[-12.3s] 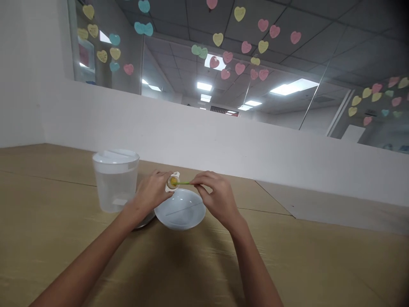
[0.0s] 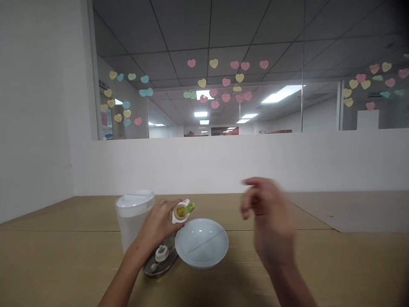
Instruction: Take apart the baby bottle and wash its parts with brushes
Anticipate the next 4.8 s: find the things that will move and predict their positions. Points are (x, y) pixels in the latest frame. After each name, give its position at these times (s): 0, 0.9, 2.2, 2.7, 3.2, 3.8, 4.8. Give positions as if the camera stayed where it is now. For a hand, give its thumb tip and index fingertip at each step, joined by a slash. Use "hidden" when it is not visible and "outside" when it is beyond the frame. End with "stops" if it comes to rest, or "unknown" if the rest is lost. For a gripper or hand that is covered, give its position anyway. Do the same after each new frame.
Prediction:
clear baby bottle with white handles: (178, 213) (182, 218) (181, 221) (178, 217) (186, 212) (180, 213) (195, 223)
yellow sponge brush with green handle: (185, 210) (191, 218) (188, 222) (216, 228) (246, 235) (239, 265) (235, 269)
left hand: (181, 224)/(185, 204) (184, 230)/(189, 210) (182, 232)/(189, 215) (176, 226)/(179, 212) (181, 224)/(193, 218) (187, 216)/(181, 203) (198, 228)/(195, 211)
right hand: (239, 193)/(228, 185) (198, 214)/(201, 222) (200, 219)/(203, 226) unknown

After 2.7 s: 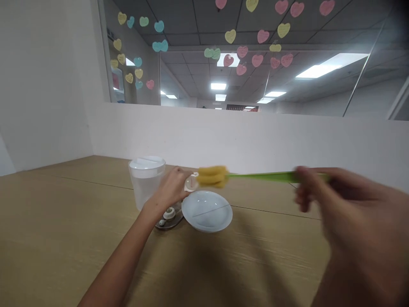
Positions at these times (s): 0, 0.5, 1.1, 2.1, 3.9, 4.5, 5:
clear baby bottle with white handles: (189, 182) (199, 180) (191, 179) (206, 191) (209, 260) stops
yellow sponge brush with green handle: (242, 200) (282, 214) (248, 237) (242, 239) stops
left hand: (190, 190)/(195, 176) (196, 189)/(210, 185) (204, 182)/(197, 167) (217, 196)/(213, 178) (186, 249)/(212, 200) (163, 215)/(168, 205) (169, 210)/(168, 207)

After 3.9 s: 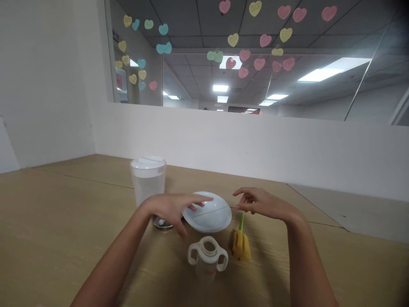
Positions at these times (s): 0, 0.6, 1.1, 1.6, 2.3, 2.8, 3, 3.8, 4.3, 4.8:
thin wire straw brush: (214, 211) (211, 210) (210, 210) (210, 210) (210, 210) (211, 210) (211, 210) (225, 183) (240, 173) (236, 174)
clear nipple with weighted straw: (163, 220) (163, 220) (163, 220) (163, 220) (163, 220) (169, 207) (171, 202) (180, 180) (198, 179) (200, 180)
left hand: (185, 243)/(212, 199) (164, 213)/(168, 204) (170, 208)/(169, 205) (177, 209)/(176, 206) (175, 204)/(173, 200) (182, 209)/(180, 205) (179, 208)/(177, 203) (176, 184)/(174, 189) (196, 183)/(190, 189) (197, 184)/(190, 189)
right hand: (237, 206)/(233, 198) (228, 203)/(229, 201) (230, 206)/(227, 206) (229, 207)/(226, 207) (229, 207)/(227, 207) (233, 207)/(229, 207) (234, 208)/(229, 207) (244, 173)/(242, 174) (279, 166)/(278, 163) (267, 173)/(264, 168)

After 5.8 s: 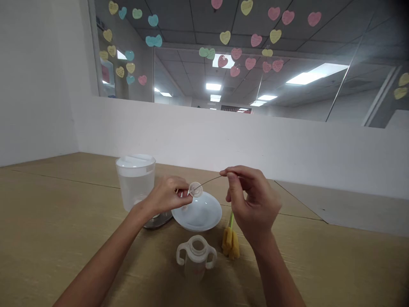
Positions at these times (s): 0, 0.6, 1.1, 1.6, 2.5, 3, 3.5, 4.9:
thin wire straw brush: (209, 181) (205, 185) (208, 182) (227, 175) (284, 163) (229, 166) (234, 169) (234, 171)
clear nipple with weighted straw: (194, 190) (198, 194) (204, 188) (210, 184) (180, 171) (188, 173) (189, 175) (190, 176)
left hand: (188, 195)/(179, 201) (193, 199)/(184, 204) (200, 195)/(195, 203) (204, 190)/(206, 191) (172, 177)/(173, 176) (181, 181)/(181, 183) stops
right hand: (231, 178)/(226, 175) (215, 178)/(212, 176) (212, 179)/(210, 177) (241, 166)/(239, 167) (331, 170)/(341, 170) (282, 161)/(278, 164) (287, 162)/(286, 164) (282, 164)/(279, 168)

